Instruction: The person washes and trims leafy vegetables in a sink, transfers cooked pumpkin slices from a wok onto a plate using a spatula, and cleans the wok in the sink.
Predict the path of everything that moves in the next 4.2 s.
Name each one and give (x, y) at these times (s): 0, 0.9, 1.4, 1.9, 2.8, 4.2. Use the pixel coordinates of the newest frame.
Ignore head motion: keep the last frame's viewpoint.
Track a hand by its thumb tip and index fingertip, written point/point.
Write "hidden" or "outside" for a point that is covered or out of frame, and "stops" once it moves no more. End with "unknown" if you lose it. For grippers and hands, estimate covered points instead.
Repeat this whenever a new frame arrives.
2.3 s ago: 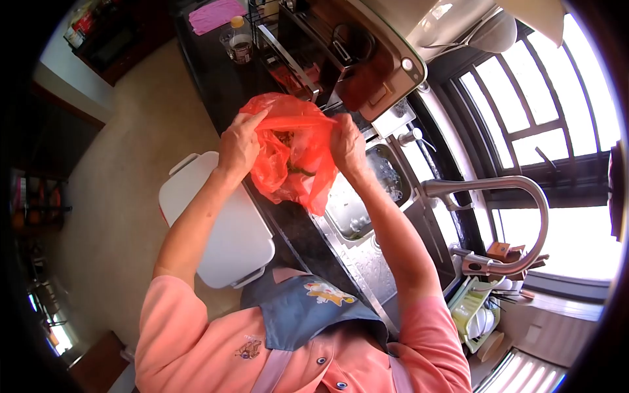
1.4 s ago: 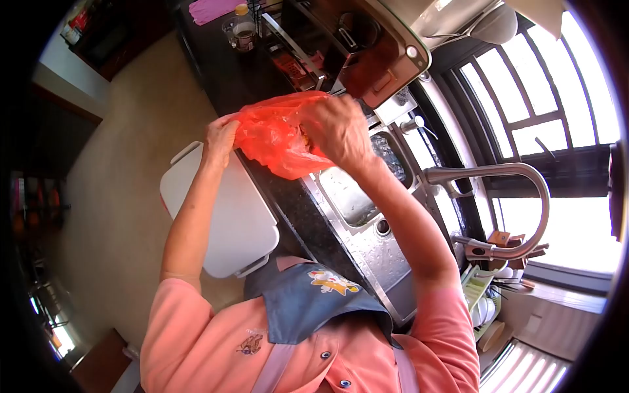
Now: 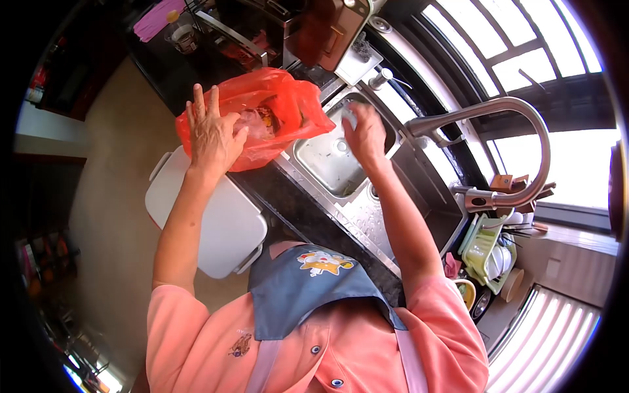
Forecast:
left hand: (241, 129)/(235, 115) (301, 190)/(300, 179) (330, 184)/(325, 171) (327, 179)/(324, 173) (325, 179)/(322, 174) (322, 171)/(322, 156)
right hand: (346, 119)/(351, 106) (342, 160)/(341, 153) (341, 162)/(338, 155) (337, 166)/(337, 153) (339, 159)/(340, 163) (314, 176)/(313, 175)

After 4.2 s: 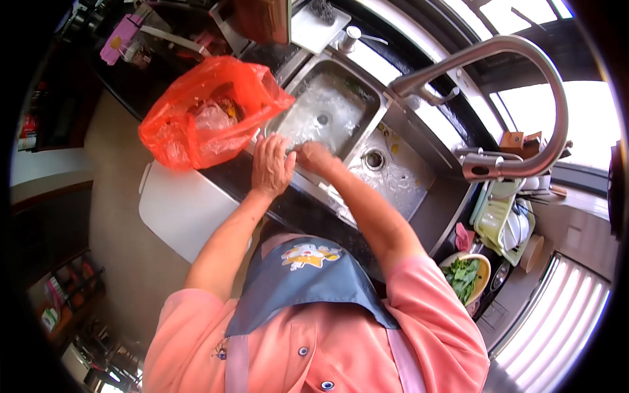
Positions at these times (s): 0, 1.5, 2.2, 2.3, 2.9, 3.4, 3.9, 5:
crumpled white paper towel: hidden hidden (370, 378) (370, 378) (370, 378) (371, 370) (346, 385) outside
green cloth: hidden (389, 370) (389, 370) (389, 370) (389, 370) (389, 370) (389, 370) (372, 375)
left hand: (292, 154)/(288, 137) (472, 276)/(482, 255) (414, 264)/(409, 264) (393, 242)/(399, 222) (355, 328)/(364, 324) (332, 347)/(339, 344) (378, 387)/(382, 388) (355, 383)/(366, 384)
right hand: (295, 157)/(295, 156) (453, 284)/(484, 260) (445, 321)/(446, 311) (418, 272)/(426, 272) (372, 381)/(374, 380) (364, 371)/(368, 370) (340, 392)/(341, 392) outside

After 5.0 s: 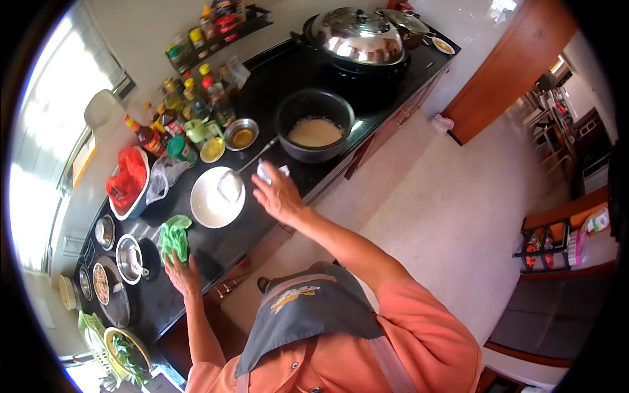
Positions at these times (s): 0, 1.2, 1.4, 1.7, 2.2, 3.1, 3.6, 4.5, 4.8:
domed steel wok lid: (358, 36) (353, 38) (354, 37) (360, 14) (414, 7) (295, 25) (190, 223) (174, 249) (177, 244)
left hand: (189, 257)/(172, 251) (319, 218)/(320, 221) (321, 223)/(321, 226) (326, 247)/(326, 249) (338, 253)/(337, 255) (364, 299)/(362, 299) (249, 341)/(253, 327) (202, 304)/(203, 294) (204, 307)/(207, 291)
right hand: (258, 191)/(258, 177) (354, 11)/(361, 13) (360, 9)/(362, 12) outside (420, 11)/(419, 11) (310, 35)/(310, 38) (196, 218)/(192, 221) (218, 230)/(214, 249) (306, 221)/(302, 231)

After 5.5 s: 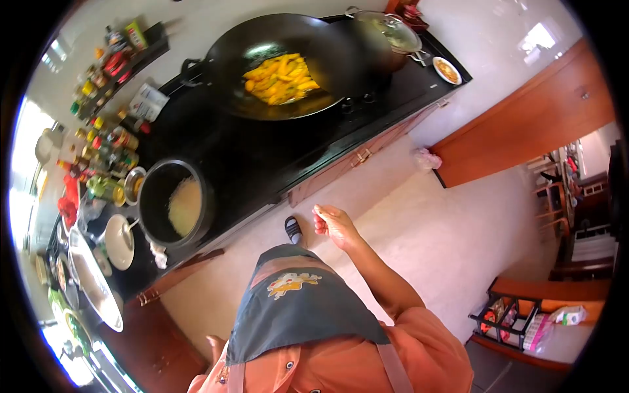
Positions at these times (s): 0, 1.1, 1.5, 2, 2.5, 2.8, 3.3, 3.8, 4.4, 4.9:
steel spatula: (130, 229) (130, 229) (130, 229) (130, 229) (130, 229) (130, 229) (130, 229) (131, 220) (98, 204) (62, 201)
black stove knob: (370, 99) (380, 84) (375, 85) (373, 89) (368, 92) hidden hidden hidden hidden hidden
left hand: (202, 327)/(215, 327) (293, 266)/(296, 270) (310, 271)/(312, 275) (325, 288)/(326, 291) (240, 292)/(241, 291) (142, 268)/(145, 263) (143, 216)/(150, 216) (149, 199)/(156, 198) (107, 192)/(113, 189) (86, 187)/(97, 180)
right hand: (317, 207)/(313, 214) (370, 96)/(371, 88) (366, 94)/(366, 93) (369, 97)/(372, 90) (362, 151)/(357, 144) (288, 182)/(285, 175) (218, 172)/(220, 165) (212, 180)/(215, 174) (209, 187)/(210, 181) (127, 199)/(113, 178)

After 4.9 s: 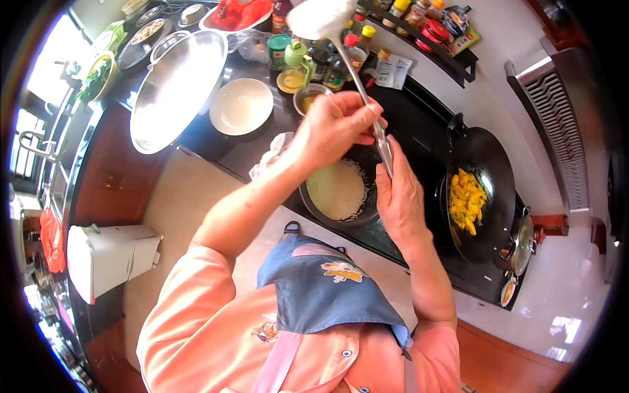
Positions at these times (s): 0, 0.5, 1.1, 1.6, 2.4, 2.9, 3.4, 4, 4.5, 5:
steel spatula: (349, 67) (432, 125) (520, 191) (516, 224) (512, 219) (512, 253) (483, 221) (493, 228) (512, 226) (509, 242)
white deep plate: (241, 106) (241, 106) (250, 111) (305, 148) (449, 228) (443, 190) (428, 187) (435, 204) (476, 217) (497, 205)
scoop of cooked pumpkin slices: hidden hidden hidden hidden hidden hidden hidden (499, 202) (518, 203) (516, 212)
left hand: (376, 106)/(380, 114) (233, 129)/(231, 127) (219, 147)/(221, 143) (255, 201)/(255, 170) (425, 252)/(425, 229) (420, 206)/(416, 188) (402, 201)/(399, 184) (417, 209)/(413, 195) (470, 215)/(463, 204) (494, 205)/(487, 195)
right hand: (376, 171)/(391, 140) (419, 206)/(413, 193) (493, 244)/(488, 222) (519, 256)/(520, 251) (523, 240)/(523, 232) (536, 265)/(531, 267) (495, 243)/(491, 241) (503, 256)/(500, 252) (523, 262)/(520, 255) (522, 283)/(524, 273)

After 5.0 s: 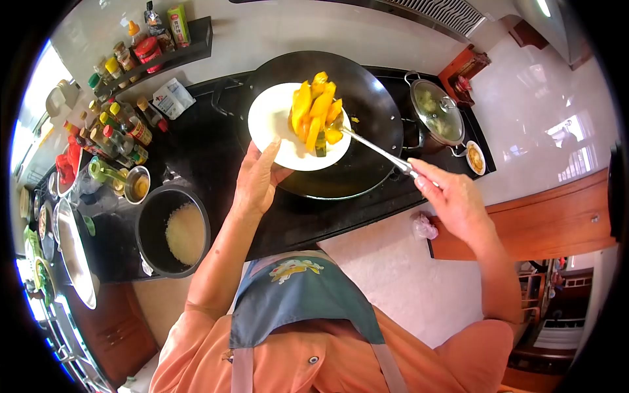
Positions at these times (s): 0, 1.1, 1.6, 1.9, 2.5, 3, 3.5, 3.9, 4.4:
steel spatula: (366, 143) (379, 117) (351, 162) (351, 162) (351, 162) (351, 162) (351, 162) (351, 145) (364, 172)
white deep plate: (299, 127) (258, 125) (223, 145) (216, 151) (225, 176) (219, 178) (211, 178) (215, 175) (210, 180)
scoop of cooked pumpkin slices: (316, 112) (265, 121) (229, 140) (222, 146) (232, 169) (225, 172) (218, 172) (222, 170) (217, 174)
black stove knob: hidden hidden hidden (386, 185) (377, 182) (379, 183) (396, 171) hidden hidden
left hand: (276, 138)/(275, 130) (228, 153)/(226, 136) (190, 181)/(189, 167) (188, 191)/(189, 175) (194, 221)/(193, 201) (190, 220)/(190, 201) (183, 217)/(183, 200) (185, 210)/(187, 194) (181, 213)/(184, 198)
right hand: (420, 181)/(416, 163) (421, 168)/(418, 150) (403, 177)/(407, 165) (389, 190)/(390, 186) (365, 171)/(364, 163) (371, 176)/(372, 172) (412, 178)/(410, 183) (381, 191)/(379, 167) (411, 157)/(400, 160)

